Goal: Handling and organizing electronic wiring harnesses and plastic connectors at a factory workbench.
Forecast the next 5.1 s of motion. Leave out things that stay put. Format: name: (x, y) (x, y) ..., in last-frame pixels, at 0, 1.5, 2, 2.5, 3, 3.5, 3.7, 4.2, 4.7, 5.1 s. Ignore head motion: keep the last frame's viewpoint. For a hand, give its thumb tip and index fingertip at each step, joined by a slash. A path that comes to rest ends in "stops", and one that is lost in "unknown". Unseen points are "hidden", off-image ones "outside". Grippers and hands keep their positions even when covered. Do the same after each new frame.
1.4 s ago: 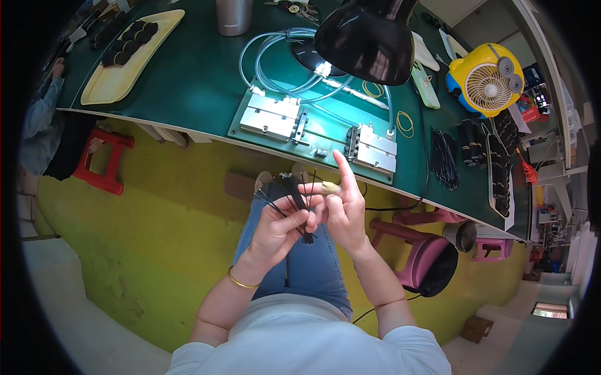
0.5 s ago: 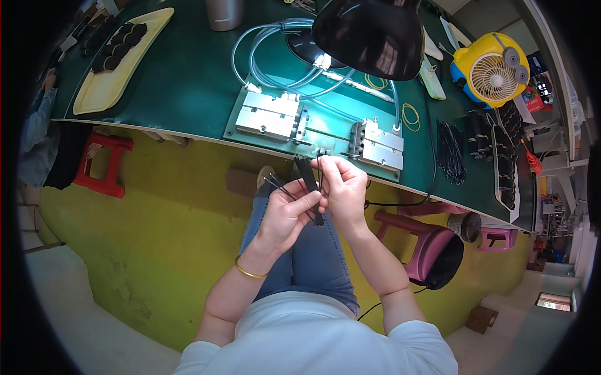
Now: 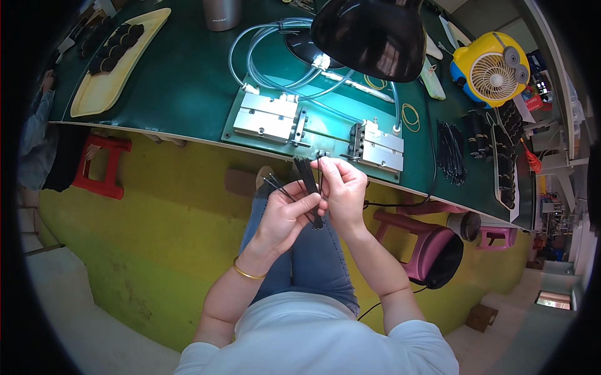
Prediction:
bundle of black wires: (309, 187) (310, 186) (322, 210) (338, 260) (340, 272) (331, 271) (327, 268) (324, 266) (326, 258) (320, 209)
right hand: (325, 160)/(313, 165) (326, 161)/(317, 173) (336, 187)/(330, 198) (352, 240)/(345, 250) (354, 255)/(346, 264) (342, 254)/(336, 263) (338, 251)/(330, 259) (335, 249)/(328, 257) (337, 240)/(329, 247) (332, 195)/(322, 198)

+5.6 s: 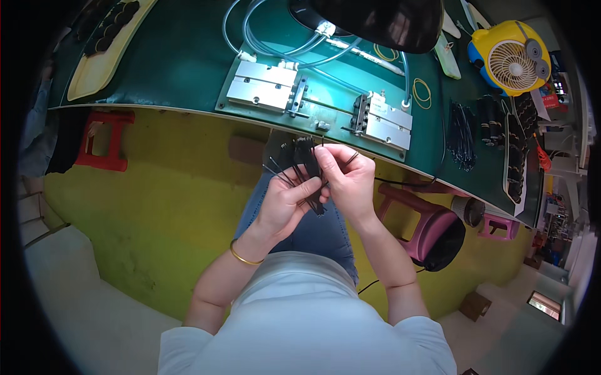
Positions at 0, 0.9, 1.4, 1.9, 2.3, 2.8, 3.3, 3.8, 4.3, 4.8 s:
bundle of black wires: (309, 172) (309, 167) (307, 165) (307, 167) (308, 172) (306, 174) (306, 163) stops
left hand: (316, 180)/(319, 174) (316, 172)/(319, 166) (314, 170)/(317, 164) (315, 171)/(317, 163) (316, 182)/(319, 175) (316, 177)/(318, 174) (314, 167)/(316, 161) (314, 168)/(317, 162) (311, 166)/(314, 162) (315, 167)/(318, 160)
right hand: (322, 148)/(314, 154) (326, 136)/(313, 143) (327, 133)/(314, 141) (328, 133)/(315, 141) (329, 144)/(315, 149) (326, 141)/(314, 148) (327, 131)/(314, 137) (327, 131)/(314, 141) stops

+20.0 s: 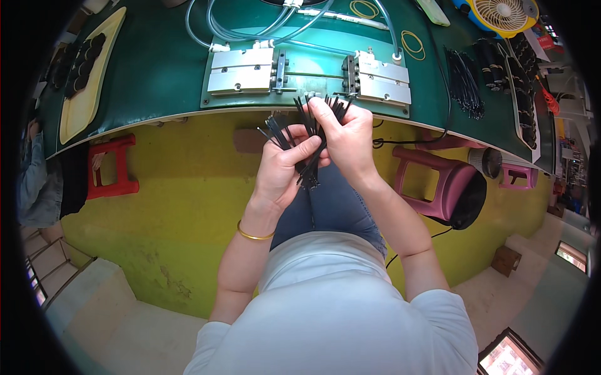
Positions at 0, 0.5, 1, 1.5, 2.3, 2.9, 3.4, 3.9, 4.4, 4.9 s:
bundle of black wires: (304, 142) (304, 142) (305, 144) (307, 142) (306, 142) (307, 141) (305, 143) (306, 140) (300, 205) (315, 232)
second bundle of black wires: hidden hidden hidden hidden hidden hidden hidden hidden (366, 216) (388, 259)
left hand: (315, 139)/(314, 133) (314, 137)/(315, 135) (315, 140)/(315, 136) (317, 139)/(319, 137) (316, 138)/(317, 136) (318, 136)/(318, 135) (317, 138)/(317, 137) (320, 137)/(319, 135) (311, 186)/(317, 184) (358, 228)/(370, 203)
right hand: (316, 100)/(308, 112) (317, 102)/(310, 116) (318, 101)/(311, 115) (318, 100)/(312, 116) (317, 102)/(309, 112) (316, 102)/(310, 114) (319, 102)/(309, 114) (320, 99)/(311, 114) (351, 185)/(348, 204) (367, 253)/(367, 259)

